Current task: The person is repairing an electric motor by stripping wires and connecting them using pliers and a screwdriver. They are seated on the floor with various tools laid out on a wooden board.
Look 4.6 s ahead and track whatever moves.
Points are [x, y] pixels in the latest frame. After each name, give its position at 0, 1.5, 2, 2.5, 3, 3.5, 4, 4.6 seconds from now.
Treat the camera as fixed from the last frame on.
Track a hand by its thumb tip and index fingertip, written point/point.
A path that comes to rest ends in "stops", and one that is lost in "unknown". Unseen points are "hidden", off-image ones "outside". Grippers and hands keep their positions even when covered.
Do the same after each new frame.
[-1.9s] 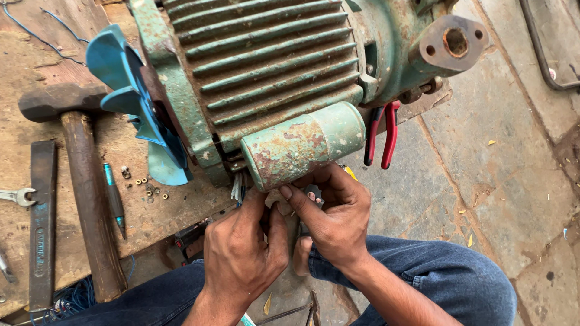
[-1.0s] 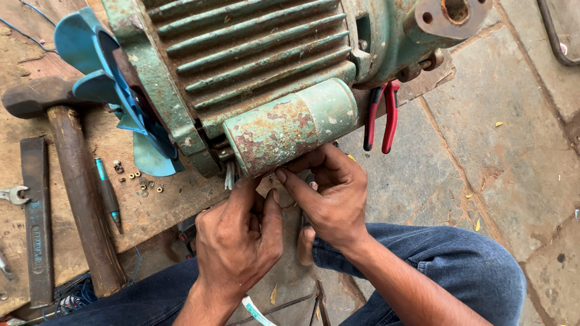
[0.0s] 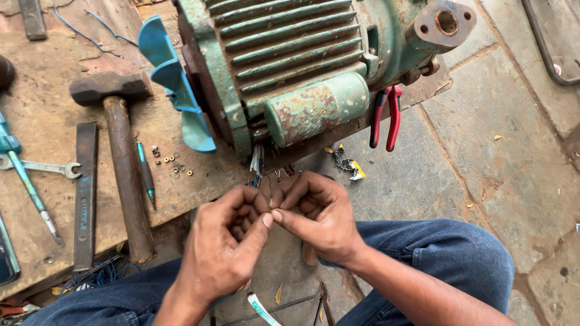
left hand: [271, 218]/[265, 216] [201, 237]/[205, 229] [182, 172]/[175, 168] [189, 163]/[181, 161] [194, 161]/[177, 155] [195, 159]/[178, 152] [189, 157]/[173, 151] [125, 167]/[117, 165]
right hand: [278, 215]/[290, 207] [211, 247]/[205, 232] [295, 157]/[305, 149] [291, 147]/[298, 141] [289, 148]/[300, 142] [288, 146]/[300, 141] [295, 152]/[304, 150] [184, 213]/[193, 209]

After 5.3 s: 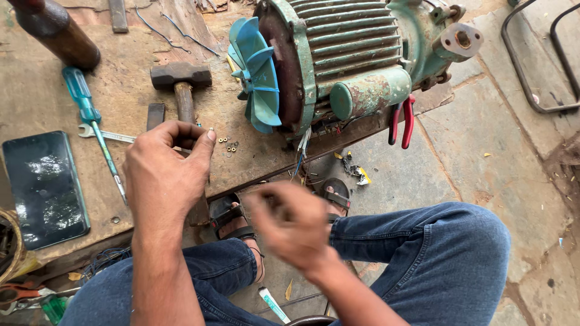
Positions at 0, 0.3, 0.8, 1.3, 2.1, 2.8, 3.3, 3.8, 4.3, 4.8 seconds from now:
wooden-handled hammer: [186, 113] [186, 113] [186, 113] [189, 128] [165, 126] [161, 139] stops
flat steel chisel: [156, 116] [156, 116] [156, 116] [156, 116] [149, 183] [159, 182] stops
teal and black pen: [207, 142] [207, 142] [207, 142] [207, 142] [186, 140] [174, 151] stops
left hand: [210, 134]/[200, 137] [206, 132]/[196, 135] [194, 129]/[186, 133] [211, 158]/[187, 142] [195, 152]/[189, 143] [311, 166]/[295, 154] [309, 175]/[307, 172] [295, 166]/[296, 161] [293, 161]/[295, 158] [313, 165]/[311, 171]
right hand: [257, 199]/[258, 195] [231, 159]/[236, 159] [241, 180]/[243, 172] [282, 270]/[275, 247] [279, 282]/[276, 261] [326, 161]/[322, 150] [321, 166]/[317, 159] [338, 164]/[334, 161] [335, 157]/[323, 162] [322, 169]/[315, 172]

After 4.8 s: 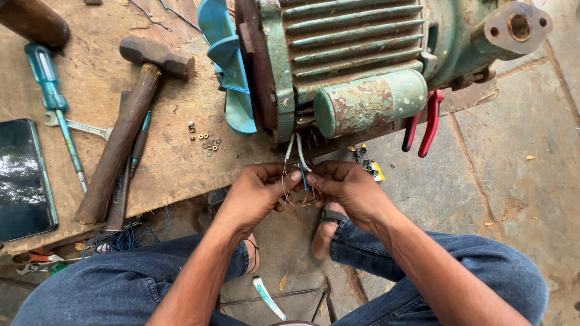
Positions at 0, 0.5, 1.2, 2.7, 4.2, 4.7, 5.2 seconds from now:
left hand: [298, 174]/[298, 179] [272, 177]/[268, 172] [249, 175]/[247, 185] [269, 184]/[265, 187] [297, 165]/[303, 183] [306, 214]/[315, 235] [299, 206]/[306, 211]
right hand: [311, 178]/[305, 179] [331, 170]/[328, 171] [346, 175]/[354, 178] [314, 177]/[314, 193] [327, 215]/[326, 231] [332, 181]/[342, 182] [323, 184]/[329, 179]

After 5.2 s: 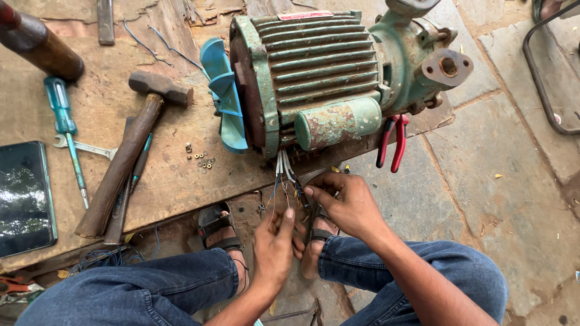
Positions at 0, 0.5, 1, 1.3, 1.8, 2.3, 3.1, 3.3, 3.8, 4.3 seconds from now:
left hand: [290, 212]/[296, 217] [288, 210]/[296, 218] [304, 229]/[312, 255] [285, 217]/[277, 222] [285, 178]/[282, 175] [288, 169]/[291, 190] [296, 197]/[302, 200] [294, 202]/[299, 199] [313, 214]/[317, 206] [278, 206]/[268, 201]
right hand: [309, 190]/[315, 187] [310, 186]/[322, 188] [300, 172]/[296, 193] [304, 171]/[311, 192] [319, 192]/[323, 221] [311, 199]/[303, 228] [300, 186]/[295, 209] [307, 192]/[299, 206] [311, 205]/[309, 197] [354, 196]/[359, 185]

